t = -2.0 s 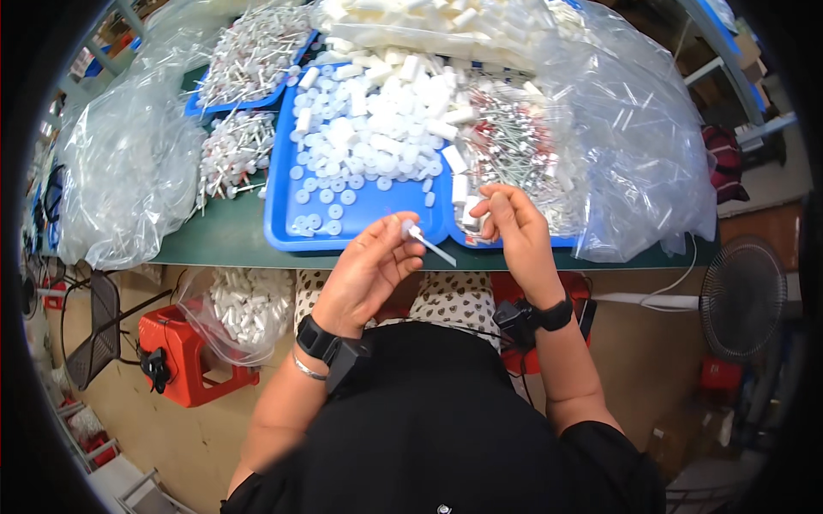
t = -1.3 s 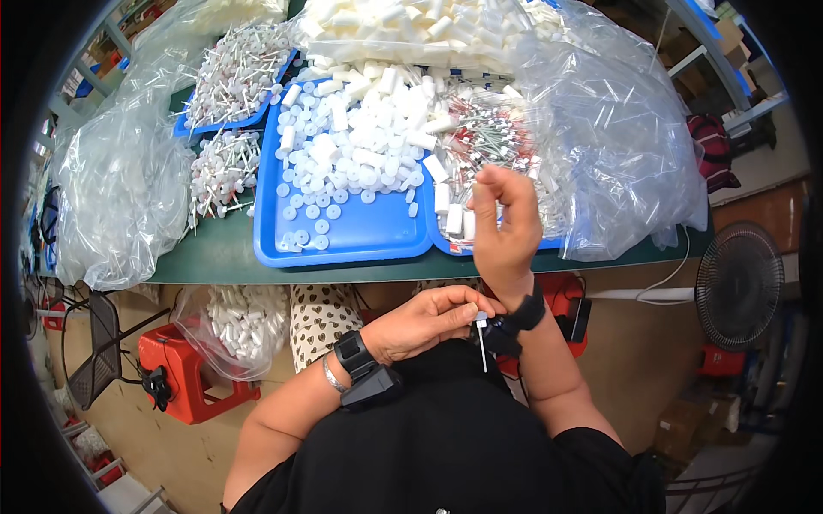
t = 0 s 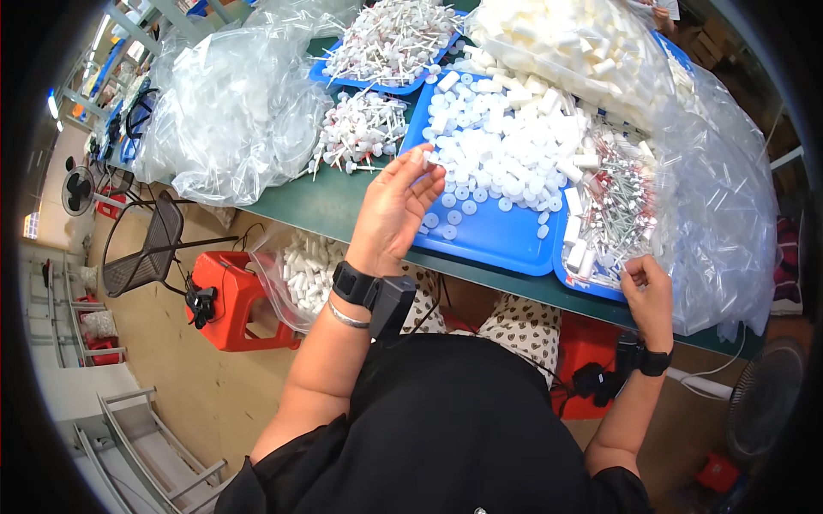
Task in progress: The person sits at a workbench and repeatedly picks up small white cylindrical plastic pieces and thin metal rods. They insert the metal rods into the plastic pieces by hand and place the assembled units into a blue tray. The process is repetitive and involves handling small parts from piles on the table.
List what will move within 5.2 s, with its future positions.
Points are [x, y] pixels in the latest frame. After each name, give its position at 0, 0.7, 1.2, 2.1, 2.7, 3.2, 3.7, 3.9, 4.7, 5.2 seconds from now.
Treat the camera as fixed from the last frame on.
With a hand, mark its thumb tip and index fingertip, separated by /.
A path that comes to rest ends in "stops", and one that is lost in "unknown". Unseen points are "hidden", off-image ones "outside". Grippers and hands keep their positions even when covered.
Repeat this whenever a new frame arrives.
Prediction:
white rod with translucent disc: [428, 157] [537, 248] [540, 255] hidden hidden hidden hidden hidden hidden hidden
translucent plastic disc: [543, 231] [543, 231] [543, 231] [543, 231] [544, 231] [544, 231] [540, 255] stops
left hand: [416, 154]/[431, 150] [510, 231]/[523, 225] [520, 246]/[532, 233] [367, 118]/[350, 100] [532, 239]/[534, 221] [539, 235]/[539, 226] [524, 246]/[541, 245] [522, 245]/[539, 243] [527, 248]/[540, 244] [531, 253]/[541, 245]
right hand: [625, 275]/[630, 274] [570, 275]/[572, 269] [563, 273]/[564, 269] [635, 259]/[637, 251] [611, 249]/[612, 254] [612, 251]/[617, 243] [579, 279]/[584, 276] [580, 281]/[584, 278] [580, 277]/[585, 275] [576, 276]/[583, 275]

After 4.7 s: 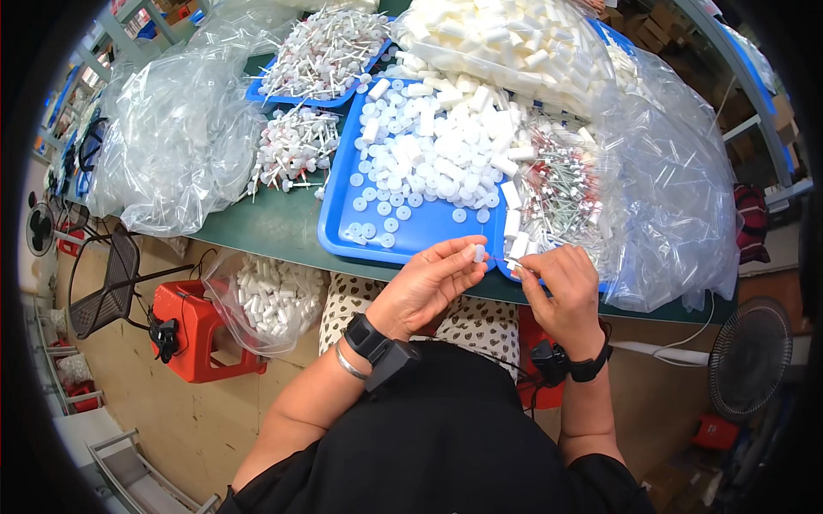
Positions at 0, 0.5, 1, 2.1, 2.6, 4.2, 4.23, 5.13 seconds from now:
thin white rod with red tip: [512, 263] [508, 262] [503, 268] [496, 268] [494, 257] hidden hidden hidden
left hand: [467, 247]/[481, 241] [471, 251]/[482, 242] [474, 254]/[488, 250] [462, 245]/[478, 248] [461, 241]/[475, 237] [264, 126]/[267, 125] [281, 131]/[283, 125] [404, 230]/[408, 217]
right hand: [524, 270]/[529, 267] [520, 269]/[527, 267] [513, 274]/[521, 273] [567, 255]/[567, 256] [549, 260]/[551, 252] [542, 217]/[550, 215] [541, 217]/[549, 216] [561, 235]/[565, 234]

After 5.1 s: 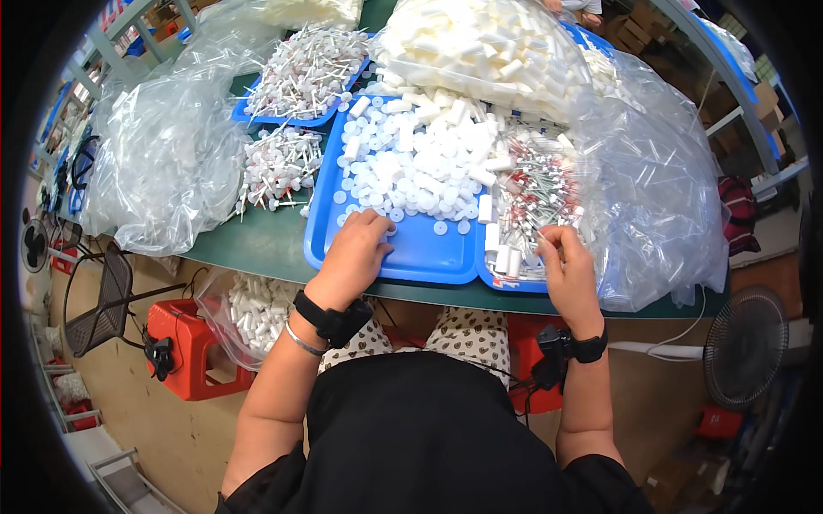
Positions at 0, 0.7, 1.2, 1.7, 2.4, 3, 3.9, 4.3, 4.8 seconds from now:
translucent plastic disc: hidden [447, 268] [448, 267] [445, 264] [461, 276] [459, 272] [442, 256] [454, 250] [458, 257]
thin white rod with red tip: [543, 238] [468, 269] [477, 285] [483, 284] [477, 284] [474, 283] [465, 269] [477, 265] [481, 271]
left hand: [387, 245]/[391, 232] [435, 256]/[455, 255] [433, 257]/[457, 253] [433, 258]/[451, 252] [450, 275]/[463, 264] [447, 269]/[460, 266] [430, 251]/[444, 248] [444, 248]/[456, 242] [450, 256]/[461, 249]
right hand: [541, 242]/[545, 241] [481, 285]/[479, 272] [479, 294]/[481, 292] [485, 293]/[484, 299] [478, 294]/[484, 296] [486, 290]/[490, 282] [554, 266]/[557, 265] [522, 291]/[523, 286] [514, 287]/[516, 283]

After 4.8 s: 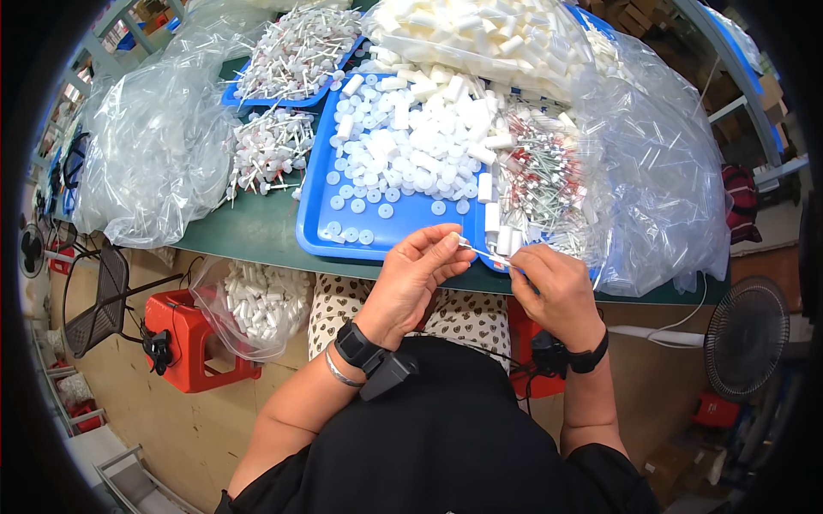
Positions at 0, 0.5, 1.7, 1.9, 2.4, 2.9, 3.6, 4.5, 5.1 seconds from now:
translucent plastic disc: hidden hidden hidden hidden hidden hidden [426, 200] [457, 250] [465, 254]
thin white rod with red tip: hidden hidden hidden hidden hidden hidden [537, 231] [482, 262] [471, 258]
left hand: [450, 237]/[461, 230] [456, 248]/[468, 238] [438, 177]/[436, 142] [457, 165]/[450, 135] [454, 202]/[451, 172] [426, 210]/[435, 199] [426, 205]/[425, 200] [445, 245]/[461, 239] [451, 250]/[469, 247]
right hand: [517, 269]/[519, 265] [489, 281]/[496, 273] [522, 212]/[521, 193] [524, 214]/[522, 196] [528, 212]/[523, 197] [545, 211]/[546, 207] [563, 229]/[556, 221] [481, 265]/[485, 259] [473, 271]/[474, 257]

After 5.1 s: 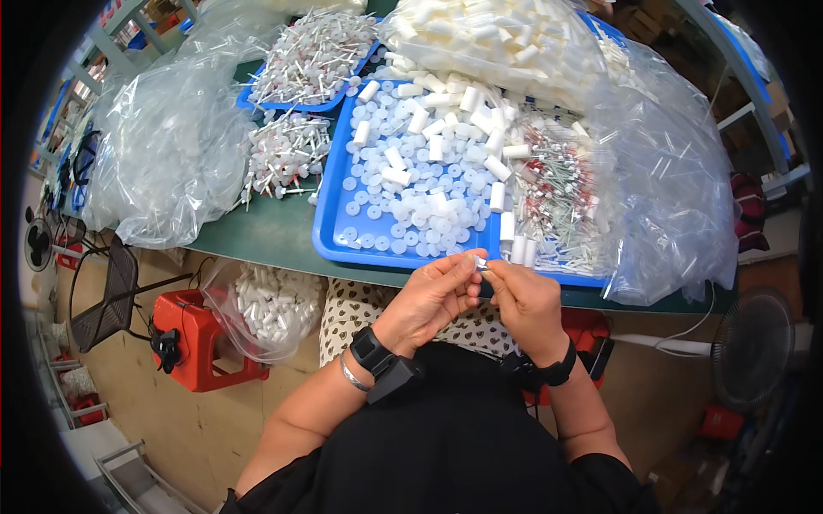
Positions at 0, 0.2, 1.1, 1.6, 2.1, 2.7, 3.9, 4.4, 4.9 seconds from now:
translucent plastic disc: [478, 262] [460, 252] [447, 248] [437, 245] [435, 245] [434, 245] [431, 245] [434, 244] [448, 243]
thin white rod with red tip: [485, 266] [477, 267] [469, 263] [460, 259] [458, 259] [457, 258] [455, 257] [457, 257] [472, 256]
white plastic cylinder: [518, 249] [518, 249] [515, 247] [526, 231] [535, 215] [547, 193] hidden hidden hidden
left hand: [466, 258]/[482, 255] [444, 244]/[462, 244] [433, 238]/[451, 239] [423, 235]/[440, 236] [421, 235]/[439, 235] [419, 235]/[438, 235] [417, 234]/[435, 235] [420, 235]/[438, 236] [435, 235]/[451, 233]
right hand: [487, 278]/[488, 265] [502, 278]/[503, 264] [511, 253]/[528, 229] [520, 231]/[525, 220] [511, 245]/[529, 227] [550, 206]/[556, 186] [547, 221]/[551, 210] [536, 244]/[540, 240] [531, 261]/[536, 255]

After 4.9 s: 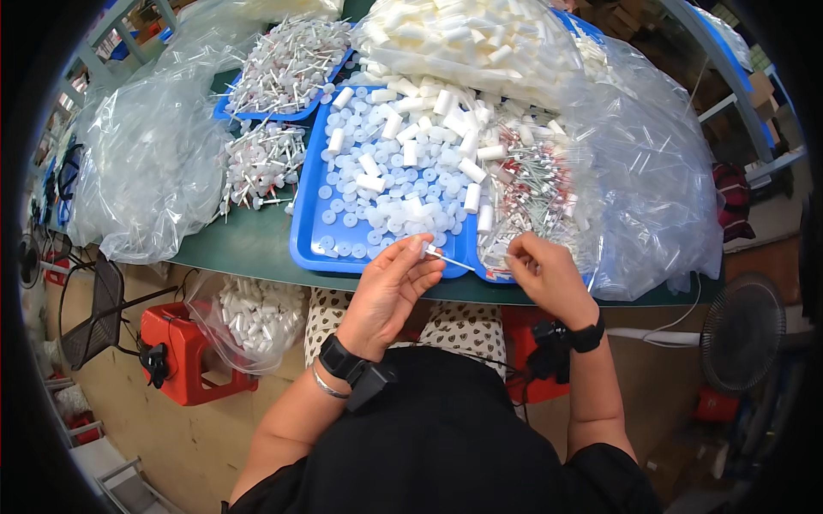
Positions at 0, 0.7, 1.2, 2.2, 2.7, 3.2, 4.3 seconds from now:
translucent plastic disc: [426, 248] [454, 259] [445, 257] hidden hidden hidden hidden
thin white rod with red tip: [450, 260] [469, 265] [457, 264] hidden hidden hidden hidden
thin white rod with red tip: hidden hidden hidden hidden [527, 233] [474, 264] [463, 270]
left hand: [412, 241]/[429, 237] [444, 259]/[455, 243] [436, 256]/[449, 245] [411, 241]/[411, 225] [414, 226]/[413, 208] [426, 249]/[440, 246] [439, 257]/[455, 252]
right hand: [511, 263]/[516, 257] [478, 277]/[483, 275] [462, 274]/[468, 269] [523, 236]/[525, 229] [528, 237]/[537, 231] [484, 272]/[490, 266] [472, 274]/[475, 272]

